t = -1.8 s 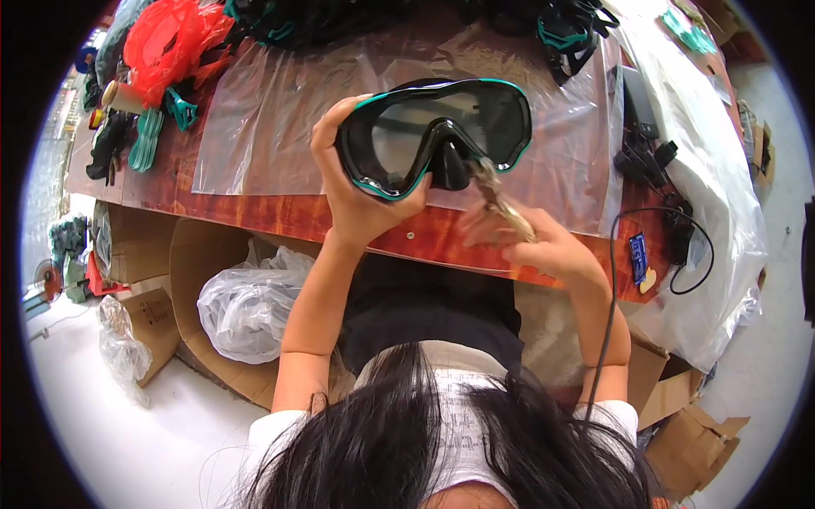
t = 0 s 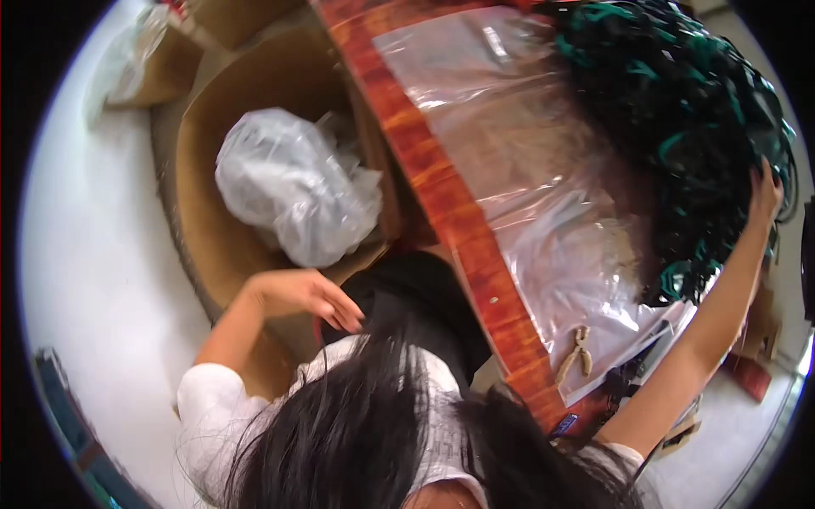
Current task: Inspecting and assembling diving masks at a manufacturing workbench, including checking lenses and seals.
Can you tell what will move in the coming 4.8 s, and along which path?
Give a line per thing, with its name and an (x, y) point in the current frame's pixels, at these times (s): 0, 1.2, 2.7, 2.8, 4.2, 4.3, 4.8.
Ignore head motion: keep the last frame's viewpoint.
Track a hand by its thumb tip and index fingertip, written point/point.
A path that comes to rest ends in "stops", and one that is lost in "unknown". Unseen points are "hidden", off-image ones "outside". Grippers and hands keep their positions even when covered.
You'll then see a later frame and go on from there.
crumpled clear plastic bag: (295, 185) (270, 209) (287, 285) (288, 284) (290, 163) (307, 157) (312, 140)
black and teal diving mask: hidden hidden hidden hidden hidden (310, 249) (234, 386)
left hand: (333, 316)/(358, 316) (251, 202)/(259, 191) (336, 199)/(344, 181) (337, 199)/(345, 181) (303, 221)/(315, 200) (286, 236)/(303, 204) (186, 267)/(160, 218)
right hand: (763, 158)/(768, 158) (322, 221)/(323, 197) (341, 367)/(329, 362) (340, 366)/(329, 360) (329, 255)/(328, 250) (338, 198)/(336, 189) (344, 200)/(344, 190)

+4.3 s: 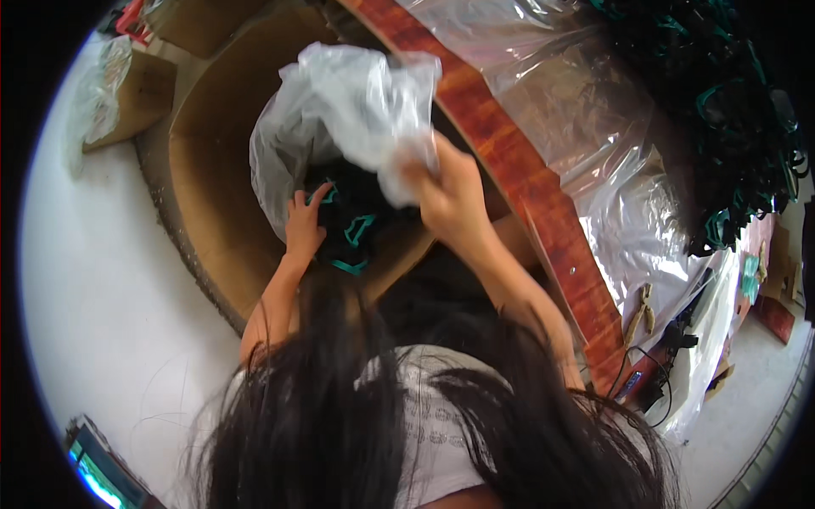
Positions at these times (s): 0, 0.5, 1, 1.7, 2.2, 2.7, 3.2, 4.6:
crumpled clear plastic bag: (350, 121) (332, 105) (324, 182) (318, 124) stops
black and teal diving mask: hidden (333, 361) (498, 217) (626, 97) (633, 111) (637, 115) (685, 225) (662, 283)
black and teal diving mask: hidden (200, 313) (439, 78) (608, 10) (617, 13) stops
black and teal diving mask: hidden (249, 336) (387, 181) (547, 57) (582, 70) stops
black and teal diving mask: (346, 235) (308, 425) (425, 303) (573, 127) (589, 138) stops
left hand: (313, 226)/(327, 186) (206, 304)/(152, 248) unknown
right hand: (396, 170)/(391, 159) (381, 173)/(378, 162) (358, 267)/(352, 236) (670, 168)/(685, 157) (682, 121)/(694, 111) (616, 152)/(656, 125) (660, 240)/(707, 238) (667, 319)/(682, 314)

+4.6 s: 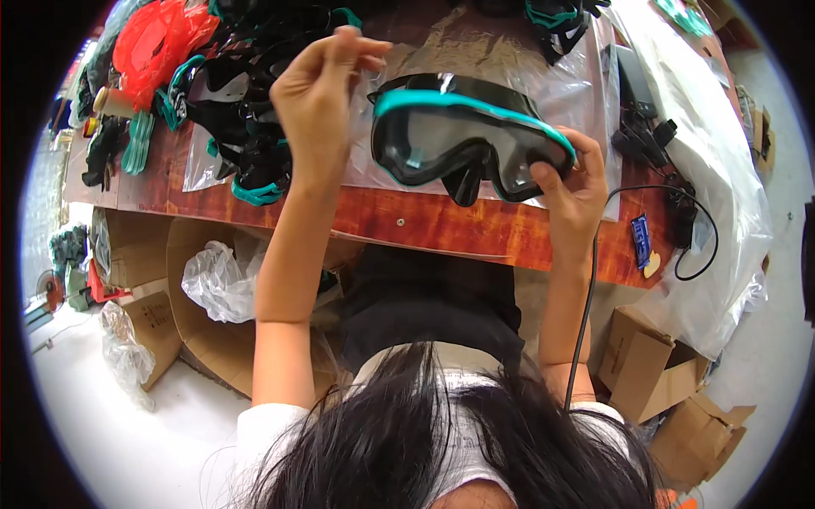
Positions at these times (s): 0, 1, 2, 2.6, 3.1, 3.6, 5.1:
black and teal diving mask: (471, 143) (475, 140) (563, 8) outside (497, 34) stops
black and teal diving mask: (216, 92) (216, 92) (216, 92) (216, 92) (189, 59) (176, 40) (434, 149)
left hand: (353, 36)/(375, 48) (446, 176)/(416, 61) (332, 146)/(268, 106) (161, 102)/(154, 113) (179, 45)/(153, 34) (161, 43)/outside (394, 184)/(351, 96)
right hand: (531, 161)/(557, 133) (553, 138)/(538, 137) (600, 53)/(621, 58) (532, 41)/(549, 28) (528, 70)/(534, 59) (463, 77)/(468, 67) (525, 153)/(524, 118)

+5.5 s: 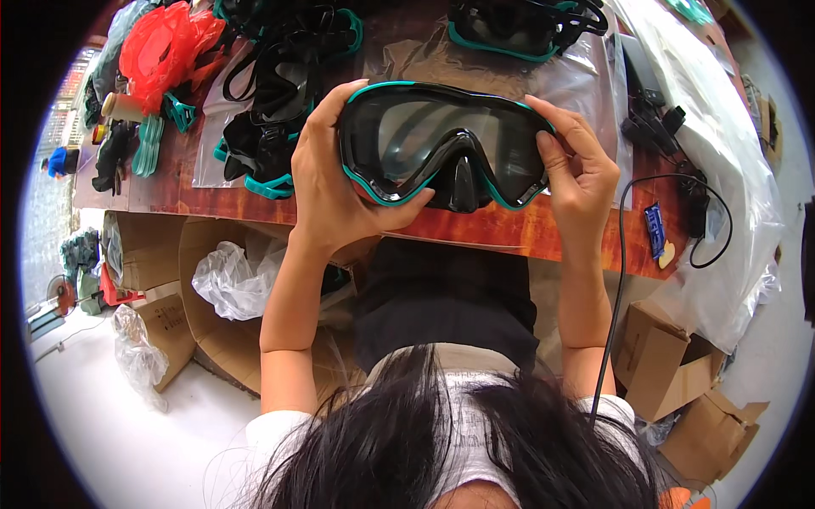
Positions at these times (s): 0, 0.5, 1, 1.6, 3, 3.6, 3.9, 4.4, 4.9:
pliers with tan wrapped handles: hidden hidden (554, 165) (571, 185) (495, 203) (495, 202) (491, 204) (527, 187) (561, 151)
black and teal diving mask: (446, 144) (444, 145) (434, 137) (428, 124) (453, 153) (435, 150) (432, 154) (393, 111) (525, 95)
left hand: (426, 183)/(360, 84) (417, 176)/(370, 86) (414, 167)/(364, 88) (416, 157)/(367, 75) (436, 176)/(423, 102) (435, 178)/(361, 122) (432, 184)/(362, 130) (401, 149)/(302, 105) (499, 142)/(420, 4)
right hand: (539, 134)/(532, 101) (532, 136)/(526, 109) (553, 193)/(561, 152) (589, 232)/(564, 203) (525, 249)/(491, 237) (530, 264)/(471, 212) (525, 269)/(490, 260) (554, 224)/(519, 195) (607, 126)/(610, 79)

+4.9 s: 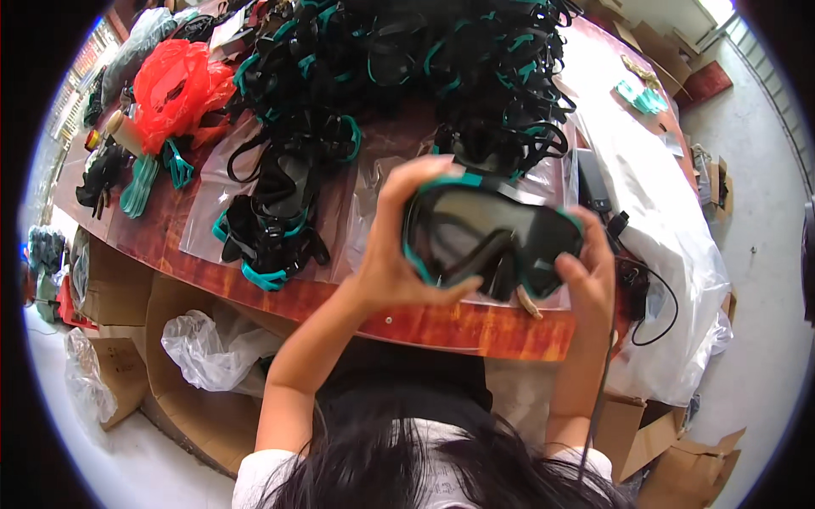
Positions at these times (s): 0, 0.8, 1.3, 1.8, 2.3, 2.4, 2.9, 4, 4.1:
black and teal diving mask: (494, 237) (489, 98) (487, 124) stops
black and teal diving mask: (318, 135) (318, 135) (318, 139) (320, 94) (448, 203) (457, 224) (448, 237) (573, 95) (571, 83)
left hand: (473, 277)/(433, 166) (316, 204)/(306, 175) (340, 129)/(325, 118) (313, 73)/(308, 79) (412, 63)/(408, 44) (378, 169)/(380, 109) (424, 277)/(387, 177) (320, 232)/(246, 178) (311, 231)/(245, 180)
right hand: (554, 257)/(562, 213) (512, 119)/(529, 100) (452, 218)/(452, 189) (450, 198)/(422, 175) (480, 205)/(503, 171) (491, 230)/(523, 196) (524, 218)/(508, 210) (613, 134)/(623, 133) (602, 113)/(613, 111)

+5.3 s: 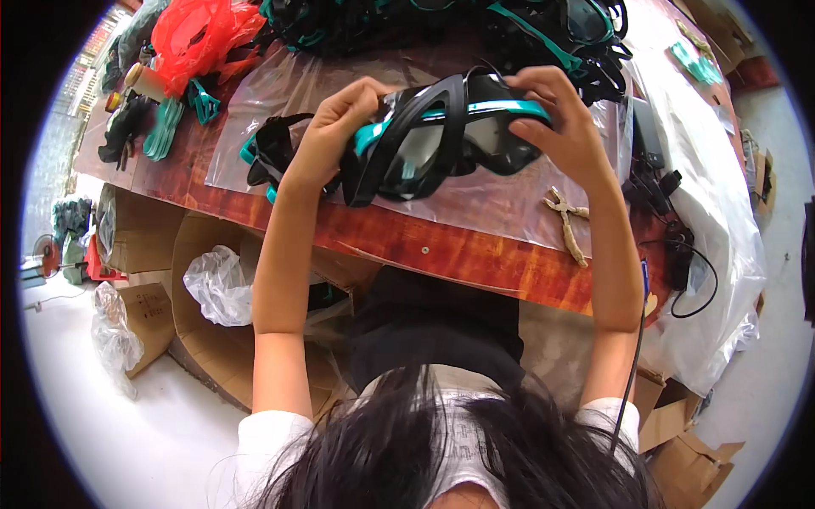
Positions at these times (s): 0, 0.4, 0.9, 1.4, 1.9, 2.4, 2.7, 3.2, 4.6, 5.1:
pliers with tan wrapped handles: (567, 218) hidden hidden hidden (564, 226) (548, 219) (512, 230) (506, 235) (517, 245) (500, 245)
black and teal diving mask: (448, 134) (499, 160) (492, 172) (485, 176) (457, 157) (486, 171) (492, 177) (504, 190) (477, 171) (473, 192)
left hand: (356, 93)/(376, 99) (478, 186)/(484, 127) (463, 209)/(447, 106) (455, 201)/(423, 97) (430, 184)/(388, 96) (452, 192)/(433, 105) (459, 194)/(454, 115) (463, 208)/(478, 136) (447, 197)/(408, 110) (446, 211)/(412, 147)
right hand: (503, 129)/(511, 83) (543, 170)/(576, 157) (573, 149)/(568, 155) (571, 152)/(557, 152) (558, 237)/(580, 223) (554, 281)/(530, 239) (536, 287)/(495, 245) (531, 289)/(484, 259) (550, 323)/(493, 265) (537, 312)/(476, 257)

